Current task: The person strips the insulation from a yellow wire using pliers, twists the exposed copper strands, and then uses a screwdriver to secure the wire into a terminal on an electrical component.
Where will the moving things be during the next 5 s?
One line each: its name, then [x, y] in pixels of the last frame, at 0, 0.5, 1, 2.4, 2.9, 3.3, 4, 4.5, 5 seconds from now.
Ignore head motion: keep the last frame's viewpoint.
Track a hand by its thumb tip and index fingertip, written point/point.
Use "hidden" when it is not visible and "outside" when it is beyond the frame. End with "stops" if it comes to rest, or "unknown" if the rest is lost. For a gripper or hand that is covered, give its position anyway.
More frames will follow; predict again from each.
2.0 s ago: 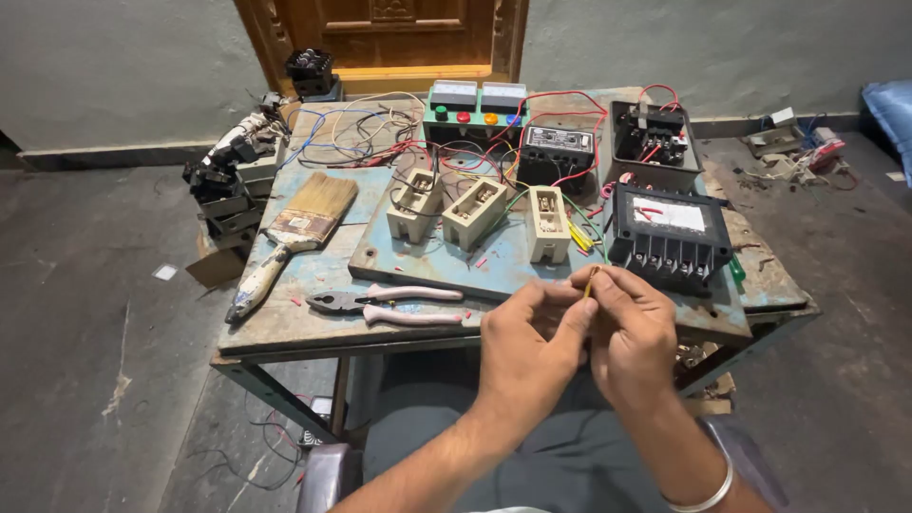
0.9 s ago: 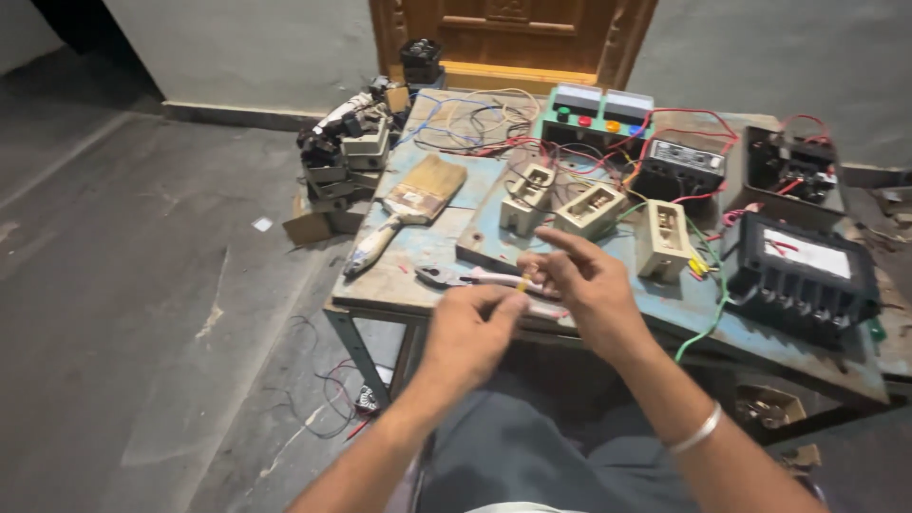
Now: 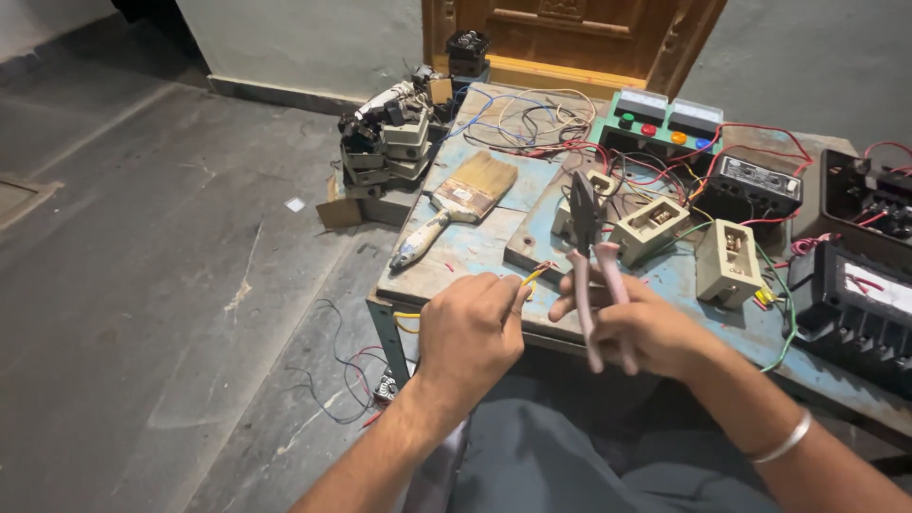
yellow wire: [420, 316] [384, 286] [392, 286] [415, 277] [422, 275] [426, 276] [501, 397] stops
pink-handled pliers: [596, 266] [667, 264] [683, 272] [717, 277] [712, 282] [715, 287] [713, 282] [728, 287] [728, 284]
left hand: [524, 293]/[516, 300] [524, 294]/[534, 270] [525, 307]/[544, 280] [558, 300]/[568, 268] [562, 301]/[576, 272] [565, 307]/[579, 277] [593, 296]/[589, 319] [598, 303]/[591, 319] [592, 303]/[579, 333]
right hand: [602, 330]/[564, 286] [714, 305]/[710, 219] [768, 302]/[729, 218] [765, 315]/[758, 214] [778, 324]/[749, 223] [782, 321]/[762, 232] [770, 322]/[757, 228] [802, 334]/[755, 225] [796, 313]/[783, 220]

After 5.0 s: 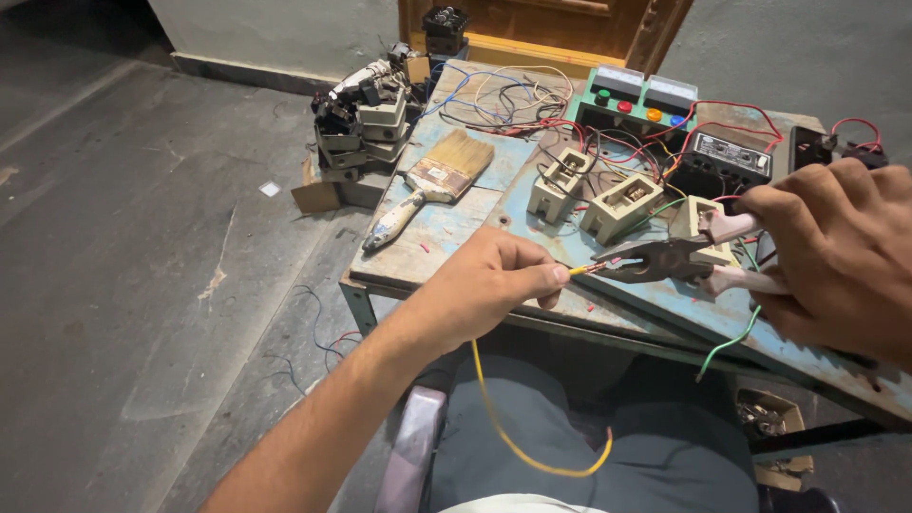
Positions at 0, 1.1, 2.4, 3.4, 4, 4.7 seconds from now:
yellow wire: [479, 370] [475, 368] [486, 367] [500, 377] stops
left hand: [563, 275]/[551, 307] [571, 280]/[564, 293] [574, 279]/[565, 289] [557, 249]/[524, 272] [568, 251]/[538, 275] [561, 246]/[526, 267]
right hand: [762, 284]/[751, 192] [758, 295]/[741, 193] [760, 293]/[763, 231] [747, 273]/[759, 190] [754, 288]/[761, 230] [765, 286]/[763, 197]

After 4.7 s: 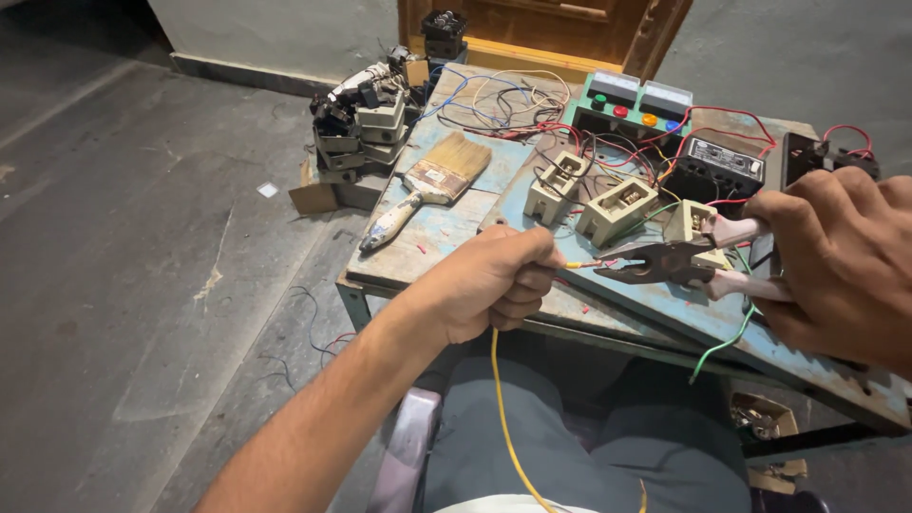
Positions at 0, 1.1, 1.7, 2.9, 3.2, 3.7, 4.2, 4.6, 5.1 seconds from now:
yellow wire: [497, 378] [482, 370] [586, 290] [487, 356] [498, 334] [499, 297] [517, 352] [602, 366] [604, 365]
pink-handled pliers: [700, 261] [708, 252] [714, 285] [669, 281] [581, 263] [594, 250] stops
left hand: [557, 247]/[522, 268] [558, 250]/[534, 277] [580, 300]/[548, 306] [548, 245]/[536, 261] [510, 197]/[523, 226] [433, 150]/[452, 184] [495, 214]/[497, 232] [652, 292]/[650, 258] [654, 283]/[656, 277]
right hand: [759, 289]/[758, 200] [772, 299]/[779, 205] [756, 324]/[737, 224] [686, 318]/[724, 283] [585, 306]/[616, 256] [647, 294]/[658, 328] [621, 318]/[592, 340] [640, 310]/[613, 334] [683, 296]/[688, 269]

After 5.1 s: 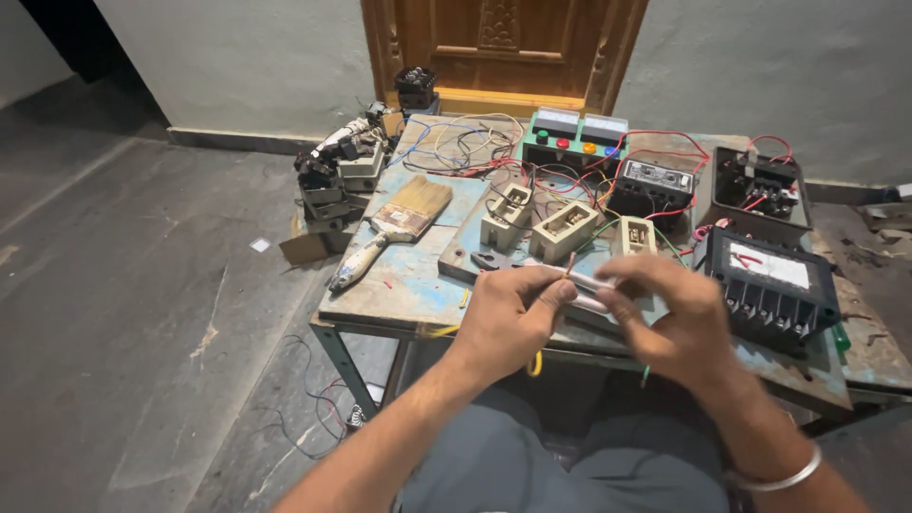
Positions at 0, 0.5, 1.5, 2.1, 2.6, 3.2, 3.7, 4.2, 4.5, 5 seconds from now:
yellow wire: [534, 366] [456, 306] [447, 297] [390, 295] [485, 332] [657, 238] [672, 197] [689, 154] [690, 144] [649, 168]
pink-handled pliers: [539, 274] [539, 274] [539, 274] [539, 274] [539, 274] [539, 274] [539, 274] [579, 237] [615, 187] [630, 172]
left hand: [567, 288]/[573, 283] [570, 285]/[572, 275] [560, 286]/[565, 278] [562, 298]/[564, 288] [610, 268]/[604, 264] [640, 242]/[643, 269] [639, 202]/[630, 218] [660, 143]/[655, 174] [676, 135]/[670, 147] [640, 159]/[630, 157]
right hand: [598, 297]/[596, 272] [584, 270]/[594, 256] [568, 276]/[559, 258] [595, 283]/[580, 279] [628, 248]/[624, 238] [828, 213]/[812, 215] [851, 194]/[852, 203] [587, 312]/[591, 296] [631, 267]/[634, 257] [820, 311]/[835, 307]

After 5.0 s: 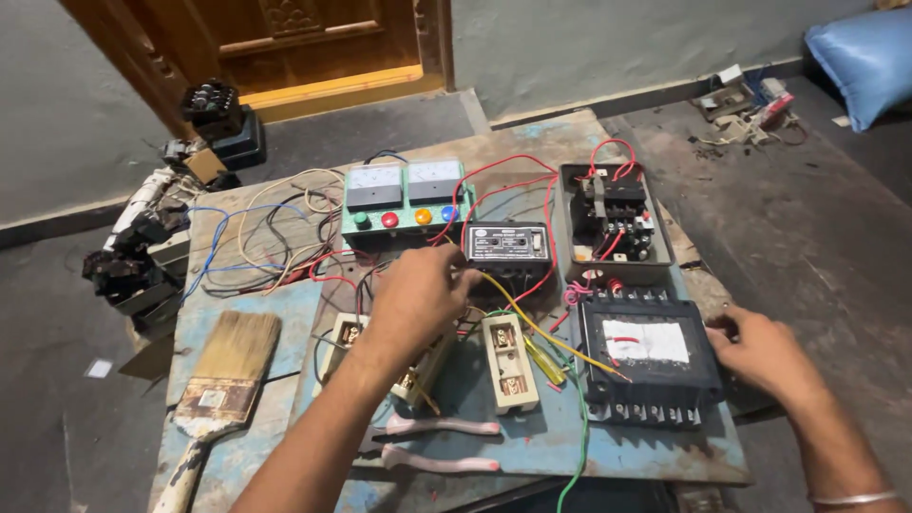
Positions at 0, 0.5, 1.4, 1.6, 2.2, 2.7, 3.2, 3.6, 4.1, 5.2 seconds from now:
yellow wire: [492, 281] [509, 239] [574, 256] [579, 285] [574, 297] [581, 304] [554, 333] [561, 270] [544, 295] [581, 340]
green-handled screwdriver: [734, 422] [722, 342] [657, 236] [679, 224] [662, 245] [636, 268] [581, 358] [562, 259] [568, 287] [598, 284]
left hand: [476, 276]/[466, 266] [467, 230]/[463, 237] [557, 285]/[545, 275] [551, 318]/[554, 299] [522, 325]/[558, 276] [579, 326]/[568, 308] [538, 305]/[529, 302] [569, 305]/[567, 303] [531, 322]/[540, 311] [563, 397]/[565, 362]
right hand: [709, 332]/[721, 316] [717, 344]/[712, 337] [672, 209]/[617, 240] [694, 194]/[631, 234] [665, 233]/[626, 285] [647, 267]/[607, 307] [580, 361]/[605, 354] [562, 273]/[552, 264] [592, 271]/[568, 316] [622, 239]/[589, 311]

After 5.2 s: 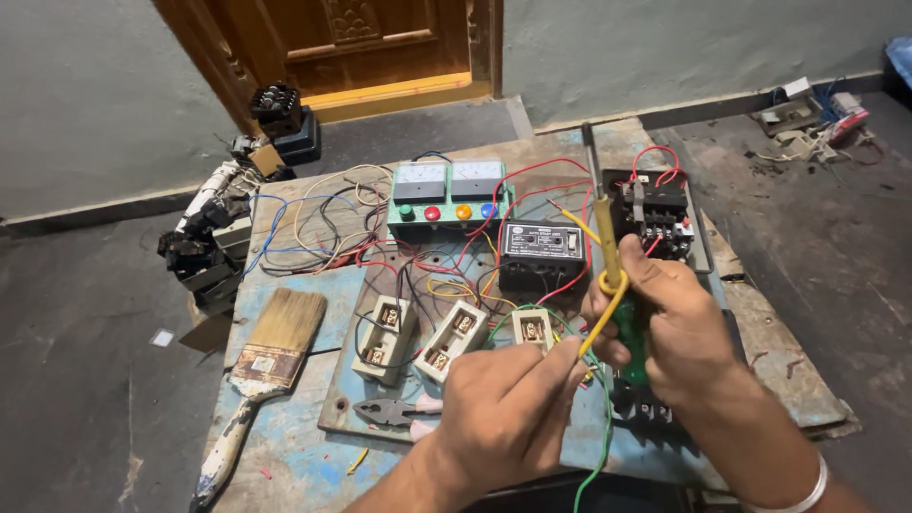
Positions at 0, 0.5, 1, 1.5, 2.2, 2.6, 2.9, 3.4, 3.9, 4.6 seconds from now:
yellow wire: [597, 328] [558, 341] [586, 355] [575, 329] [556, 372] [549, 414] [539, 401] [560, 336] [583, 369] [546, 373]
green-handled screwdriver: [613, 271] [604, 349] [582, 356] [576, 314] [587, 356] [583, 438] [553, 412] [558, 334] [586, 358] [555, 375]
left hand: [577, 376]/[580, 342] [526, 330]/[520, 321] [531, 315]/[505, 318] [582, 387]/[578, 362] [529, 388]/[538, 366] [534, 414]/[528, 398] [515, 373]/[514, 367] [556, 361]/[555, 349] [557, 421]/[568, 387] [512, 377]/[503, 369]
right hand: [641, 237]/[607, 304] [639, 323]/[617, 397] [588, 359]/[608, 373] [582, 333]/[592, 341] [620, 342]/[606, 423] [613, 445]/[638, 474] [562, 425]/[589, 433] [562, 355]/[578, 352] [599, 380]/[601, 415] [550, 393]/[579, 378]

